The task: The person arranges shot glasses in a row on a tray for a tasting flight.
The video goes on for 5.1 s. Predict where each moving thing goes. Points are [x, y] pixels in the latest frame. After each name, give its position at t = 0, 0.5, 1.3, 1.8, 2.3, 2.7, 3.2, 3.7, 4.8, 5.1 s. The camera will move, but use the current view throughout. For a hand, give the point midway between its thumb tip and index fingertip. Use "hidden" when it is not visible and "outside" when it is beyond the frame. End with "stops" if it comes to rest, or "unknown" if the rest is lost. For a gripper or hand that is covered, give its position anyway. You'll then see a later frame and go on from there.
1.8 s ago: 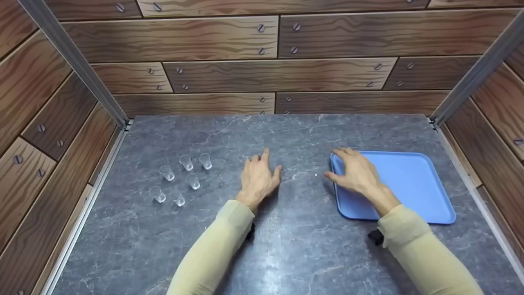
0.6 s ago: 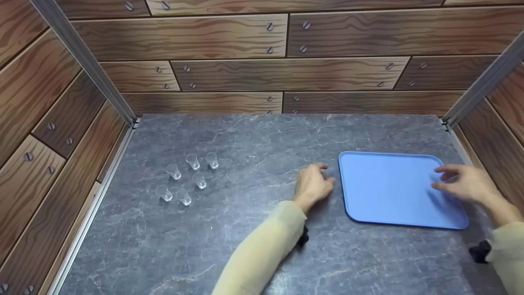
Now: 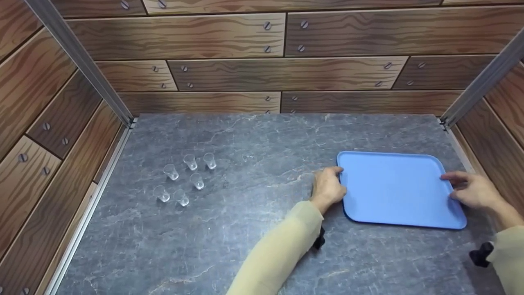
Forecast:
blue plastic tray: [400, 188] [399, 189] [390, 188] [366, 185] [331, 185] [308, 184] [295, 183] stops
left hand: [346, 181] [346, 180] [339, 181] [315, 180] [284, 182] [263, 183] [250, 182] [251, 181] [178, 179] [175, 189]
right hand: [450, 189] [451, 188] [436, 188] [415, 184] [382, 183] [360, 181] [346, 180] stops

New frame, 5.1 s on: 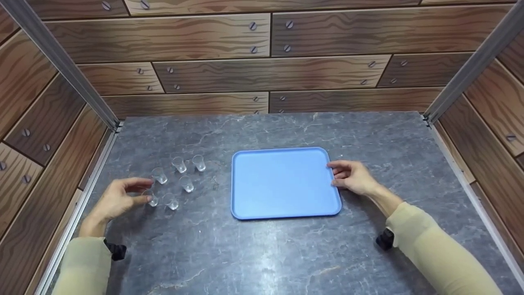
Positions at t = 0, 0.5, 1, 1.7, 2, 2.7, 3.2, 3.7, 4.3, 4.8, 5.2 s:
clear shot glass: [151, 197] [150, 198] [149, 197] [164, 178] [193, 172] [260, 169] [299, 166] [314, 160] [315, 162] stops
left hand: [164, 193] [162, 199] [161, 196] [176, 177] [204, 172] [272, 170] [310, 169] [323, 162] [324, 162] [316, 159] [295, 165]

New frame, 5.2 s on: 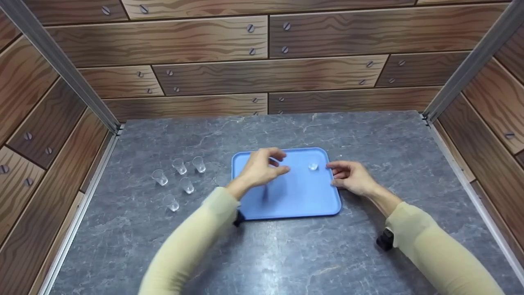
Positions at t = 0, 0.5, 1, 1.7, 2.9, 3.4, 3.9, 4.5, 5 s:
clear shot glass: [172, 203] [172, 203] [172, 203] [171, 203] [177, 200] [205, 183] [239, 172] [280, 162] [296, 160]
left hand: [294, 166] [250, 166] [207, 179] [181, 201] [187, 202] [215, 185] [251, 173] [290, 164] [307, 162]

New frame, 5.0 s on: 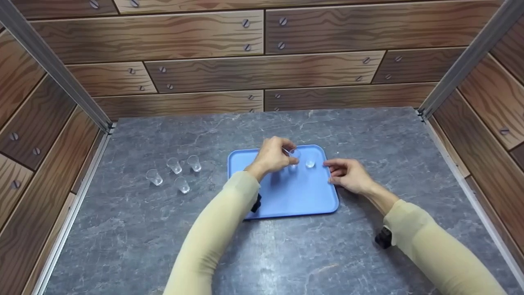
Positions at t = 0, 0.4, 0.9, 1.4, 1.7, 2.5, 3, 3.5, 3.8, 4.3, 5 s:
clear shot glass: [154, 177] [154, 177] [154, 177] [154, 177] [154, 177] [154, 177] [154, 177] [154, 177] [154, 177] [152, 178] [163, 167]
left hand: [304, 160] [308, 161] [308, 160] [302, 158] [292, 159] [238, 171] [186, 174] [167, 177] [166, 177] [165, 177] [175, 166]

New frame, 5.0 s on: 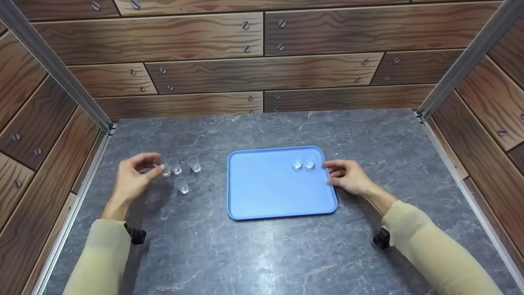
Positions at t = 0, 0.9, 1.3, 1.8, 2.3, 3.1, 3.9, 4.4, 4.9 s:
clear shot glass: [163, 167] [233, 165] [259, 164] [279, 161] [285, 163] stops
left hand: [174, 166] [244, 166] [270, 167] [290, 162] [294, 163] [282, 156] [231, 161] [199, 173] [191, 185]

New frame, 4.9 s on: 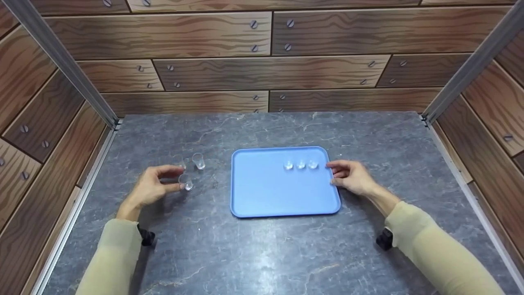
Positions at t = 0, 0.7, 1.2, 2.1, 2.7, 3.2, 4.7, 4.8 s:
clear shot glass: [186, 182] [186, 181] [186, 179] [215, 171] [249, 165] [270, 160] [276, 164] [276, 164]
left hand: [195, 182] [196, 182] [196, 180] [224, 171] [259, 166] [279, 162] stops

